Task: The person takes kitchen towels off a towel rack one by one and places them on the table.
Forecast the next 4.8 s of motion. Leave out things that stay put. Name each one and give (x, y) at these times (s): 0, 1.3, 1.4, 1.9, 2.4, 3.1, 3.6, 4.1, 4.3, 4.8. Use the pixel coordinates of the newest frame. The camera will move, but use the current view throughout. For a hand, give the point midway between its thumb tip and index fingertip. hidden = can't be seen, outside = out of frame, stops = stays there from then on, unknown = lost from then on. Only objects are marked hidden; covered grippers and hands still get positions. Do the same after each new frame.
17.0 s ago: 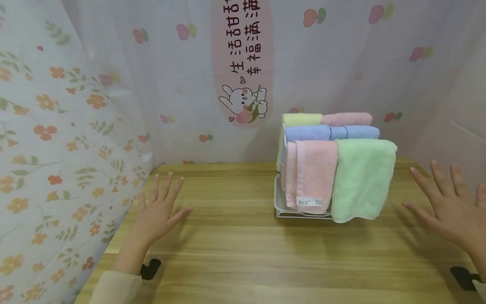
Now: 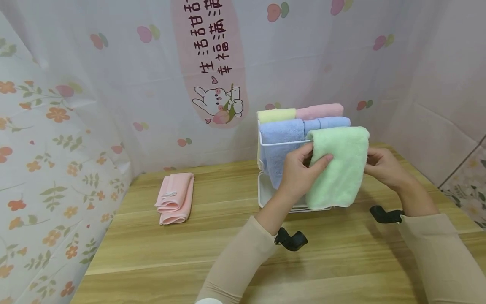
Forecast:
light green towel: (339, 166) (330, 147) (327, 147) (305, 138) (266, 131) (217, 135) (198, 156) (205, 177) (207, 186) (198, 191)
left hand: (335, 152) (324, 138) (321, 137) (297, 127) (258, 126) (204, 127) (191, 144) (193, 164) (194, 169) (192, 172)

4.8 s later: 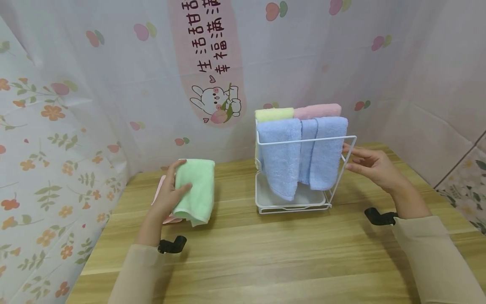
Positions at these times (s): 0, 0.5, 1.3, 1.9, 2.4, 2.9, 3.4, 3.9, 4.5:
light green towel: (195, 191) (197, 192) (196, 195) (185, 187) stops
left hand: (189, 171) (192, 173) (197, 183) (198, 185) (218, 166) (241, 135) (266, 124) (272, 130) (274, 127)

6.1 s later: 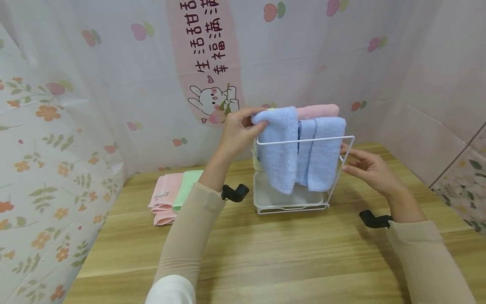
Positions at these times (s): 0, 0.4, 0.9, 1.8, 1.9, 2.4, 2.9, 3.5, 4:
light blue towel: (278, 148) (277, 141) (274, 137) (259, 114) (257, 115) (238, 103) (211, 118) (217, 159) (227, 185)
left hand: (270, 117) (268, 113) (259, 112) (230, 101) (226, 102) (202, 99) (182, 105) (199, 129) (217, 153)

